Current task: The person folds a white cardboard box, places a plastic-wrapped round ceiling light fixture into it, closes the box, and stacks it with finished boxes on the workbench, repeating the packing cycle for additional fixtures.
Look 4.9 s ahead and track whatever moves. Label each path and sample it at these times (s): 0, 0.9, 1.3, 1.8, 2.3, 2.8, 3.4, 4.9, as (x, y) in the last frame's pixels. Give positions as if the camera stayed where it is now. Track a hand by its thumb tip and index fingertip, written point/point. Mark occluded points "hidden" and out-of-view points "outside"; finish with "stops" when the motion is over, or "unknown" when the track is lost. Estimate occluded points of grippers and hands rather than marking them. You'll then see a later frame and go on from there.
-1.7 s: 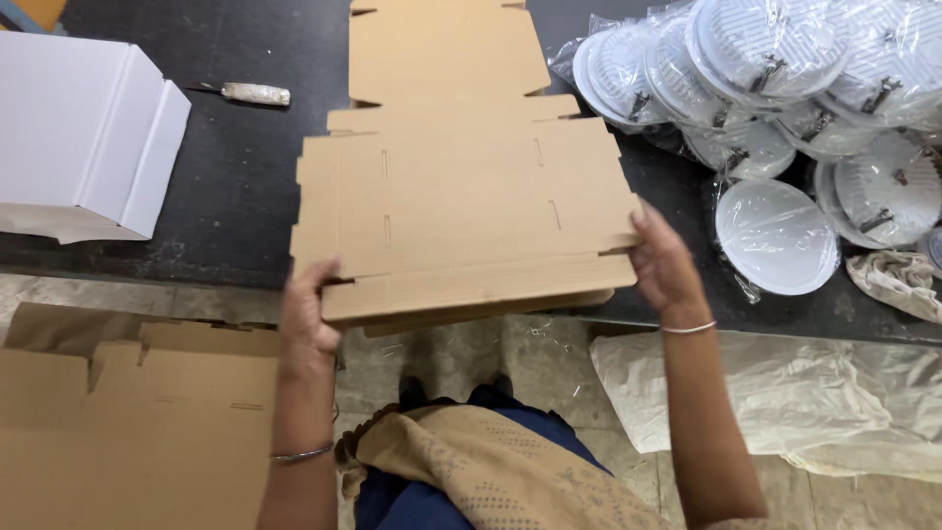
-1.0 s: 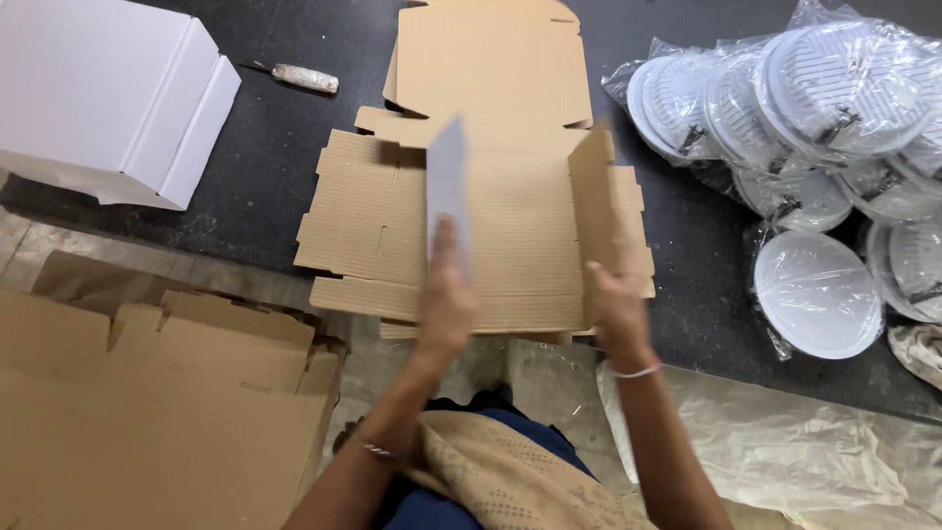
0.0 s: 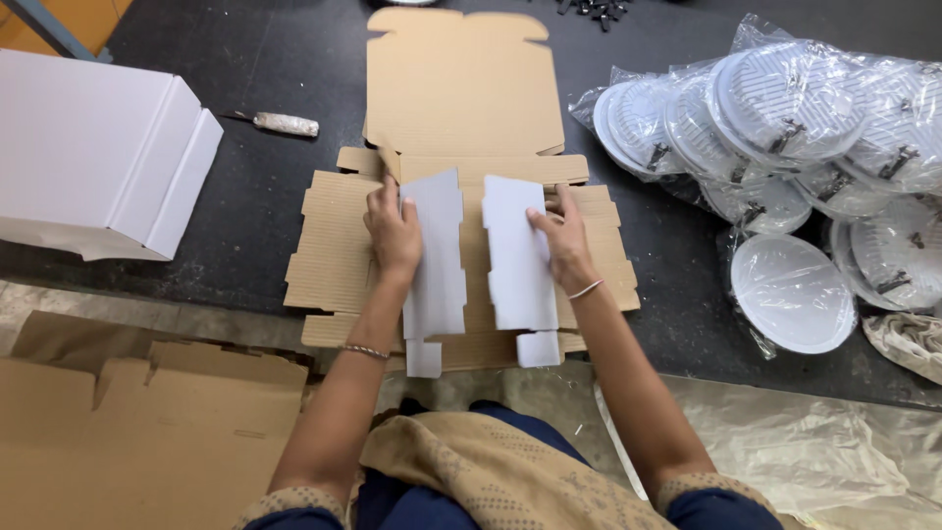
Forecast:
white cardboard box with brown interior: (478, 253) (472, 266) (468, 256) (469, 258) (475, 236) (480, 239) (493, 242) (526, 218)
left hand: (409, 194)/(386, 163) (383, 151)/(407, 170) (290, 281)/(307, 284) (443, 355)/(438, 317) (319, 188)/(346, 178) (368, 148)/(415, 177) (428, 198)/(409, 188) (480, 283)/(476, 275)
right hand: (530, 210)/(558, 185) (528, 177)/(526, 178) (662, 276)/(628, 277) (504, 397)/(499, 364) (512, 324)/(499, 318) (513, 324)/(501, 319) (474, 335)/(452, 324) (501, 313)/(514, 299)

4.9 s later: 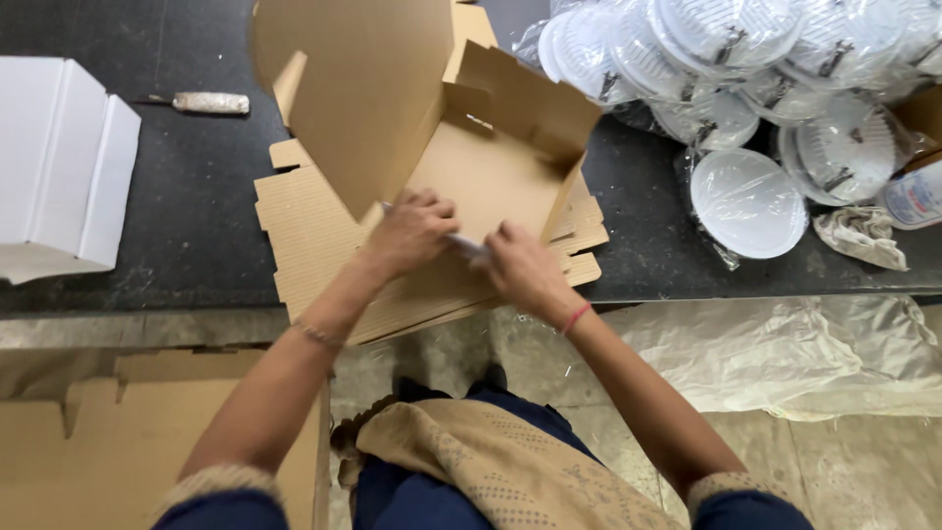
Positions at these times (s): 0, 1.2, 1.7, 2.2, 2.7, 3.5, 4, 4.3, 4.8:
white cardboard box with brown interior: (486, 169) (426, 190) (425, 183) (425, 191) (390, 183) (392, 200) (408, 205) (418, 197) (420, 195)
plastic-wrapped round light fixture: (748, 203) (748, 203) (748, 203) (748, 203) (748, 203) (753, 206) (505, 167) (397, 214) (401, 236)
left hand: (450, 243)/(444, 235) (466, 281)/(448, 285) (438, 245)/(419, 205) (468, 257)/(447, 259) (481, 250)/(449, 196) (456, 269)/(452, 253) (342, 247)/(337, 229) (290, 251)/(280, 237) (255, 28)/(222, 17)
right hand: (476, 268)/(487, 253) (537, 234)/(514, 238) (512, 213)/(475, 181) (473, 260)/(483, 236) (523, 197)/(542, 158) (698, 201)/(704, 200) (601, 172)/(584, 151) (488, 188)/(485, 180) outside

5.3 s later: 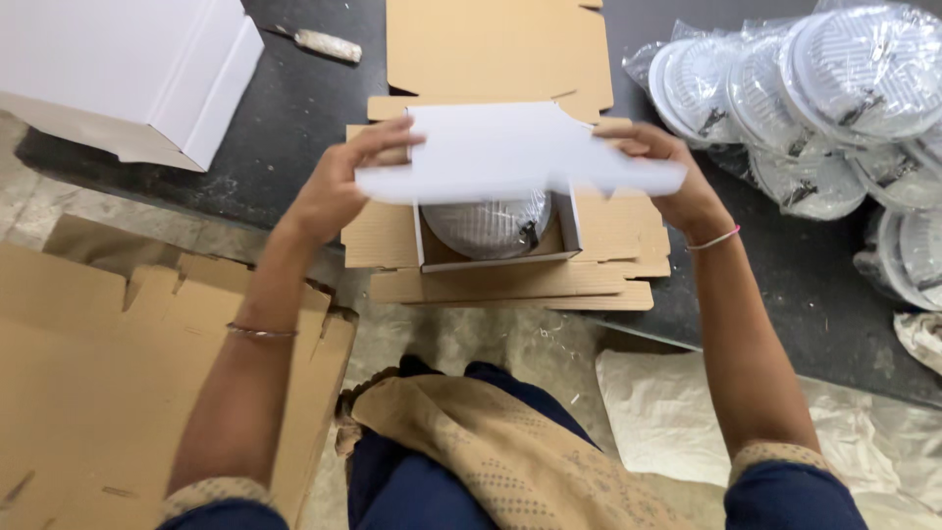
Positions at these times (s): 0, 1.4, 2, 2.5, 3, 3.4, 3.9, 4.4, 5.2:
white cardboard box with brown interior: (497, 184) (507, 91) (509, 87) (510, 100) (516, 103) (494, 207) (126, 2) outside outside
left hand: (394, 169)/(423, 136) outside outside (478, 6)/(434, 8) (543, 15)/outside (510, 282)/(495, 198) (216, 170)/(116, 148) (206, 85)/(60, 63) (361, 206)/(323, 179)
right hand: (612, 162)/(597, 135) (658, 6)/(656, 4) (648, 22)/outside (633, 77)/(634, 77) (589, 234)/(568, 230) (595, 190)/(564, 189) (301, 38)/(292, 35) (198, 35)/(254, 21) (550, 103)/(576, 81)

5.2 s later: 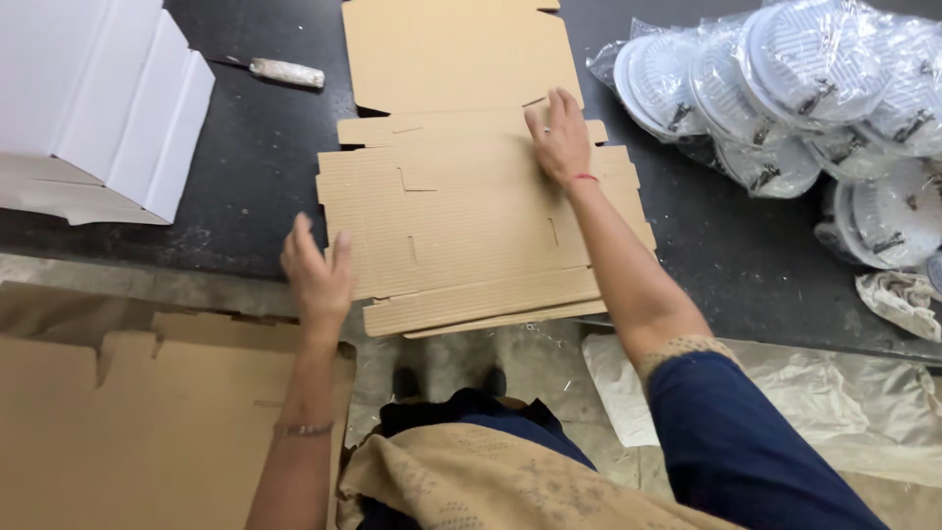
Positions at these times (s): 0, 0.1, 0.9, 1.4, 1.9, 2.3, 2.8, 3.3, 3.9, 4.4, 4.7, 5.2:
white cardboard box with brown interior: (478, 213) (480, 210) (507, 215) (495, 218) (509, 215) (492, 212) (501, 220) (508, 210) (496, 222) (499, 221) (502, 206) (505, 202)
left hand: (342, 235)/(298, 212) (358, 230)/(318, 200) (387, 226)/(352, 195) (364, 267)/(343, 247) (379, 257)/(372, 236) (379, 268)/(385, 257) (518, 289)/(489, 239) (422, 120)/(417, 142) (463, 175)/(449, 144) (424, 96)/(438, 125) (375, 110)/(402, 117) (471, 346)/(460, 301)
right hand: (520, 109)/(543, 85) (530, 161)/(547, 125) (443, 253)/(436, 201) (627, 243)/(655, 224) (662, 242)/(656, 224) (616, 258)/(603, 249) (498, 275)/(530, 231) (574, 138)/(561, 146) (537, 179)/(544, 151) (581, 107)/(552, 139) (634, 126)/(595, 136) (549, 344)/(556, 317)

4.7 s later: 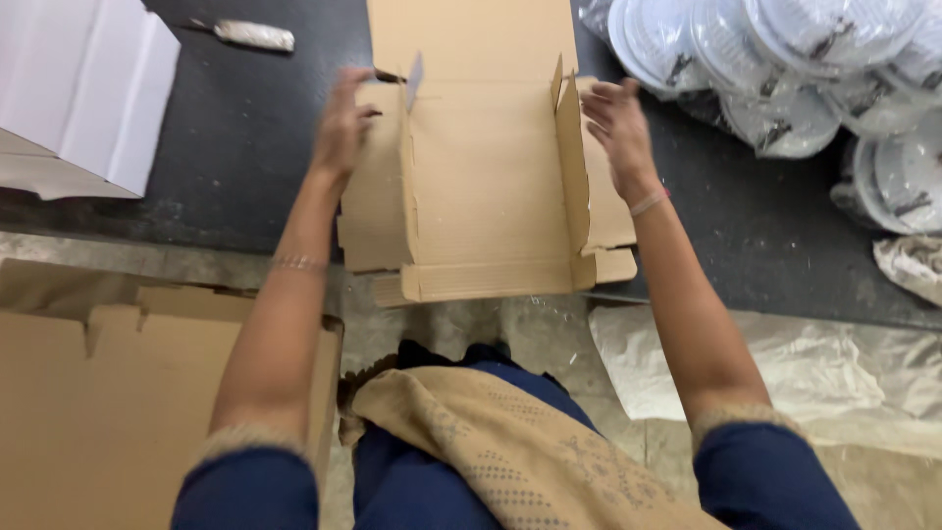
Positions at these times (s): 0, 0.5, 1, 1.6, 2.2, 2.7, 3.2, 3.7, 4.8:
left hand: (346, 71)/(379, 80) (454, 318)/(442, 272) (465, 313)/(467, 276) (421, 233)/(396, 196) (406, 246)/(399, 206) (365, 30)/(412, 48) (396, 20)/(432, 53) (366, 55)/(413, 86) (427, 125)/(388, 77)
right hand: (629, 81)/(588, 94) (534, 316)/(542, 289) (489, 340)/(498, 277) (474, 337)/(472, 276) (515, 260)/(499, 246) (517, 247)/(507, 240) (510, 253)/(505, 244) (511, 251)/(504, 244) (497, 261)/(500, 250)

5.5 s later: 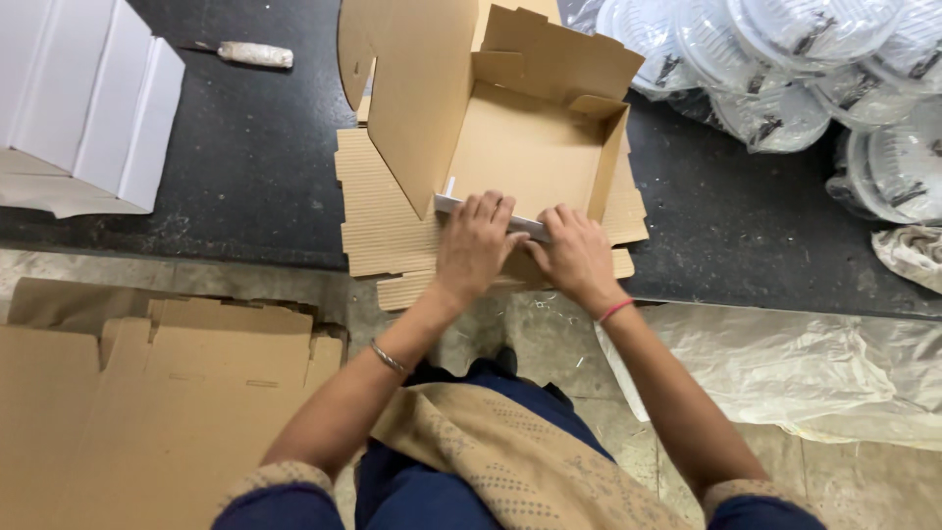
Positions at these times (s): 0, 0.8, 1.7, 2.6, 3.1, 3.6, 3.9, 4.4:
white cardboard box with brown interior: (530, 155) (484, 184) (503, 163) (500, 162) (498, 162) (479, 166) stops
left hand: (526, 239)/(510, 209) (385, 154)/(409, 106) (525, 253)/(483, 254) (502, 223)/(501, 219) (530, 230)/(507, 236) (472, 147)/(458, 114) (422, 113)/(421, 84) (502, 210)/(511, 209)
right hand: (535, 244)/(545, 226) (570, 236)/(551, 203) (604, 233)/(583, 220) (563, 229)/(545, 200) (532, 236)/(550, 218) (584, 184)/(591, 150) (626, 203)/(628, 189) (756, 64)/(804, 5)

